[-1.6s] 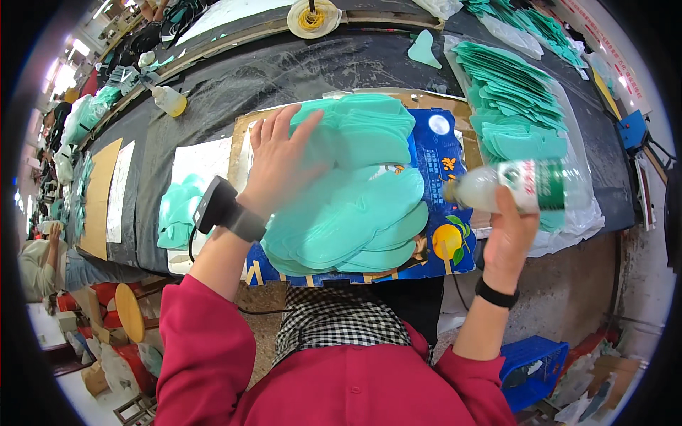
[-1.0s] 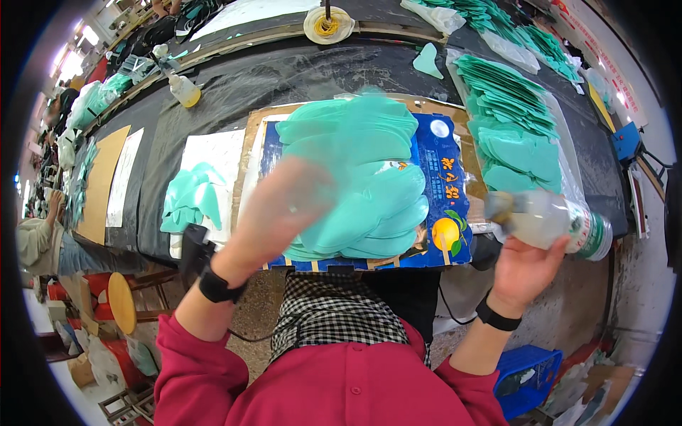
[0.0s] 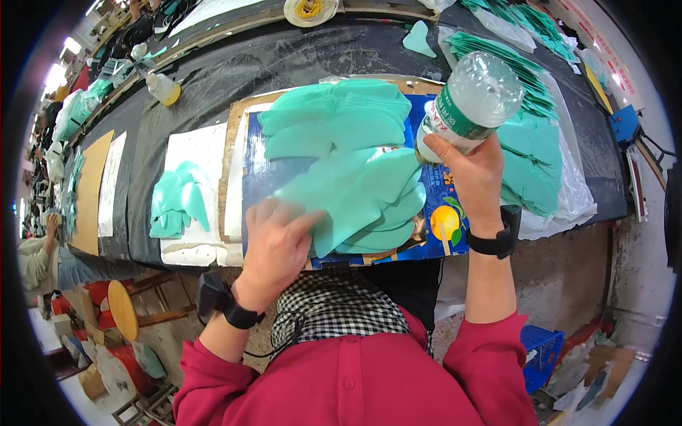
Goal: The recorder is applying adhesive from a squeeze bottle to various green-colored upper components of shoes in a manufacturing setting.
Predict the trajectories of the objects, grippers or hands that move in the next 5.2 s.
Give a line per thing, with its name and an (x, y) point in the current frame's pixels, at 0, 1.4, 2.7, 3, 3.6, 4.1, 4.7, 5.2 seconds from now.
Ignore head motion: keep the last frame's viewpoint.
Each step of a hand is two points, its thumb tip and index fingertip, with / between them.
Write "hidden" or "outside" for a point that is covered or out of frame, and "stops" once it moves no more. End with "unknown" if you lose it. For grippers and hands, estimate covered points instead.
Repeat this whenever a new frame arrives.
clear plastic glue bottle with green label: (469, 109) (452, 103) (469, 99) (371, 99) (517, 154) (551, 218) (476, 133) (417, 174)
green wing-shaped shoe upper piece: (350, 192) (356, 198) (360, 184) (368, 181) (390, 171) (393, 165) (350, 190) (337, 189)
left hand: (300, 229)/(319, 215) (301, 250)/(320, 235) (321, 180)/(321, 177) (333, 175)/(327, 162) (362, 162)/(356, 161) (359, 158)/(355, 164) (303, 229)/(301, 225) (289, 222)/(302, 225)
right hand: (427, 140)/(448, 112) (420, 131)/(436, 108) (436, 133)/(449, 109) (352, 153)/(373, 108) (481, 161)/(500, 144) (555, 223)/(553, 199) (439, 156)/(454, 136) (357, 213)/(374, 182)

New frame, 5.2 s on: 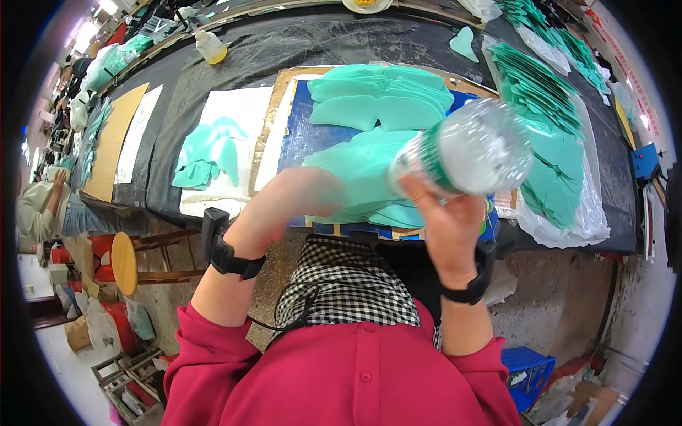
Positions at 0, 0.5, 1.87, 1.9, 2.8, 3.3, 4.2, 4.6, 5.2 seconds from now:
clear plastic glue bottle with green label: (460, 154) (530, 183) (485, 108) (472, 118) (463, 122) (410, 187) (483, 106) (459, 164) (278, 265)
green wing-shaped shoe upper piece: (368, 170) (389, 168) stops
left hand: (327, 184)/(337, 191) (358, 182)/(353, 184) (343, 218)/(343, 206) (343, 217)/(342, 205) (286, 214)/(291, 201) (290, 221)/(305, 209) (308, 143)/(307, 116) (368, 125)/(369, 82) (349, 100)/(358, 62)
right hand: (399, 182)/(419, 156) (538, 189)/(529, 166) (434, 148)/(454, 115) (424, 159)/(447, 121) (413, 155)/(431, 130) (370, 206)/(389, 169) (439, 141)/(457, 110) (417, 200)/(430, 163) (308, 251)/(297, 199)

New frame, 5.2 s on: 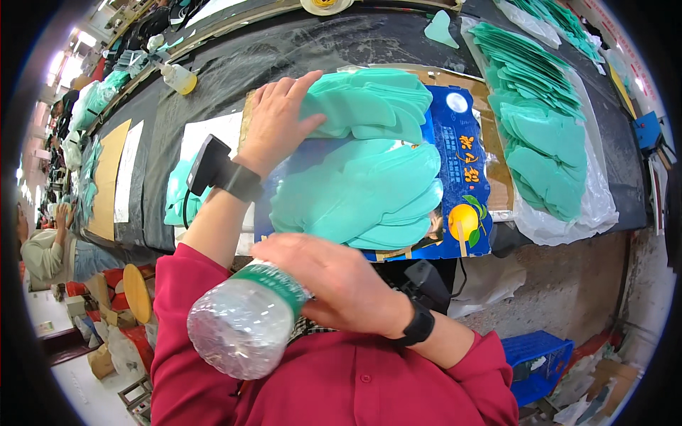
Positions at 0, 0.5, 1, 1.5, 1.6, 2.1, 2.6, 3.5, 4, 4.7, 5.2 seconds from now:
clear plastic glue bottle with green label: (254, 311) (560, 175) (475, 125) (448, 96) (390, 149) (471, 119) (361, 204) (463, 155) (380, 98) (548, 208) (519, 188)
green wing-shaped shoe upper piece: (352, 108) (348, 116) (364, 182) (345, 197) (345, 197) (345, 197) (345, 197) (345, 197) (345, 197) (380, 176) (370, 184)
left hand: (317, 116)/(318, 73) (310, 142)/(297, 87) (335, 220)/(337, 202) (329, 239)/(332, 225) (326, 240)/(329, 225) (302, 237)/(318, 221) (253, 240)/(247, 206) (318, 255)/(328, 247) (320, 251)/(326, 228) (358, 212)/(357, 176) (332, 210)/(326, 201)
right hand: (285, 290)/(258, 249) (527, 165)/(547, 146) (425, 161)/(450, 132) (411, 139)/(427, 110) (358, 201)/(372, 155) (422, 158)/(446, 128) (320, 232)/(315, 187) (403, 197)/(427, 159) (350, 170)/(365, 122) (547, 211)/(551, 190) (470, 206)/(499, 161)

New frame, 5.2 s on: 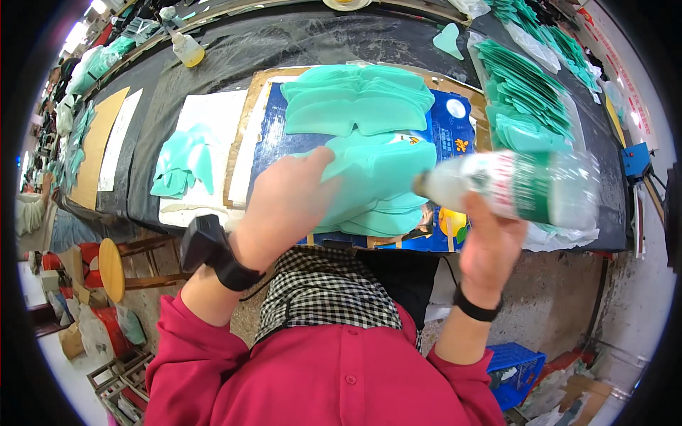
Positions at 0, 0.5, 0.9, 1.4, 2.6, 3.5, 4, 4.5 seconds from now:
clear plastic glue bottle with green label: (511, 186) (393, 99) (473, 86) (407, 128) (404, 82) (437, 102) (433, 77) (468, 105)
green wing-shaped shoe upper piece: (368, 174) (345, 190) (345, 190) (345, 190) (345, 190) (345, 190) (345, 190) hidden
green wing-shaped shoe upper piece: (355, 116) (355, 116) (355, 116) (355, 116) (355, 116) (340, 105) (303, 94) (344, 178)
left hand: (329, 194)/(323, 185) (328, 233)/(340, 209) (313, 236)/(331, 208) (265, 230)/(266, 210) (319, 120)/(324, 80) (296, 114)/(302, 79) (242, 128)/(245, 104) (314, 204)/(321, 187)
right hand: (466, 199)/(494, 161) (356, 151)/(380, 114) (436, 110)/(454, 89) (349, 183)/(362, 144) (366, 122)/(390, 88) (392, 143)/(414, 111) (406, 112)/(427, 80) (419, 141)/(443, 112)

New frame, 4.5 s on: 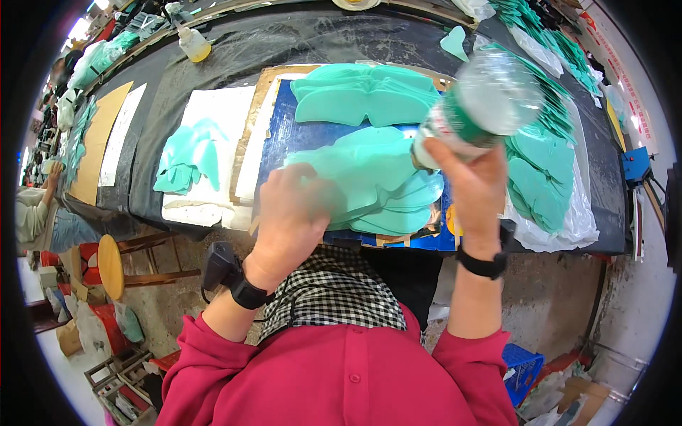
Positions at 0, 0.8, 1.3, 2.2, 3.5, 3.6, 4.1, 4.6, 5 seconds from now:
clear plastic glue bottle with green label: (480, 109) (478, 81) (384, 115) (467, 126) (433, 124) (403, 171) (381, 108) (454, 137) (361, 220)
green wing-shaped shoe upper piece: (357, 177) (336, 181) stops
left hand: (324, 202)/(332, 186) (323, 224)/(332, 201) (296, 217)/(288, 187) (313, 235)/(315, 206) (322, 222)/(330, 209) (321, 222)/(330, 209) (317, 235)/(335, 215) (285, 187)/(292, 165) (355, 169)/(373, 167)
right hand: (432, 142)/(455, 114) (437, 106)/(453, 87) (337, 183)/(352, 144) (422, 152)/(451, 122) (377, 171)/(397, 141) (346, 208)/(370, 169) (332, 172)/(351, 132) (384, 178)/(409, 136) (324, 241)/(330, 194)

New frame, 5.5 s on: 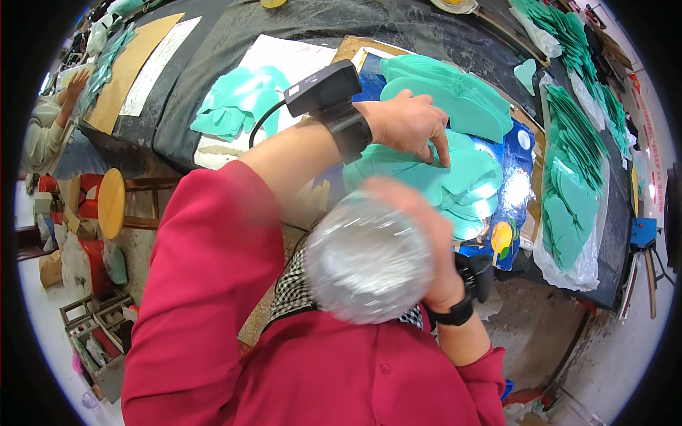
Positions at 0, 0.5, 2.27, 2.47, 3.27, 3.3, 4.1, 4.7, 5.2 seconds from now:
clear plastic glue bottle with green label: (368, 256) (534, 204) (524, 115) (552, 133) (498, 178) (484, 185) (503, 151) (490, 125) (510, 112)
green wing-shaped shoe upper piece: (416, 176) (416, 176) (437, 180) (439, 180) (403, 188) stops
left hand: (425, 164)/(442, 166) (381, 209)/(369, 177) (357, 221)/(382, 218) (358, 216)/(386, 207) (340, 224)/(349, 163) (340, 224)/(348, 163) (332, 225)/(346, 165) (337, 220)/(348, 166) (338, 208)/(361, 187)
right hand: (364, 239)/(370, 190) (452, 210)/(495, 166) (490, 139)/(506, 115) (513, 151)/(525, 134) (425, 210)/(446, 175) (418, 213)/(438, 180) (429, 189)/(449, 154) (411, 187)/(432, 144) (468, 148)/(489, 113)

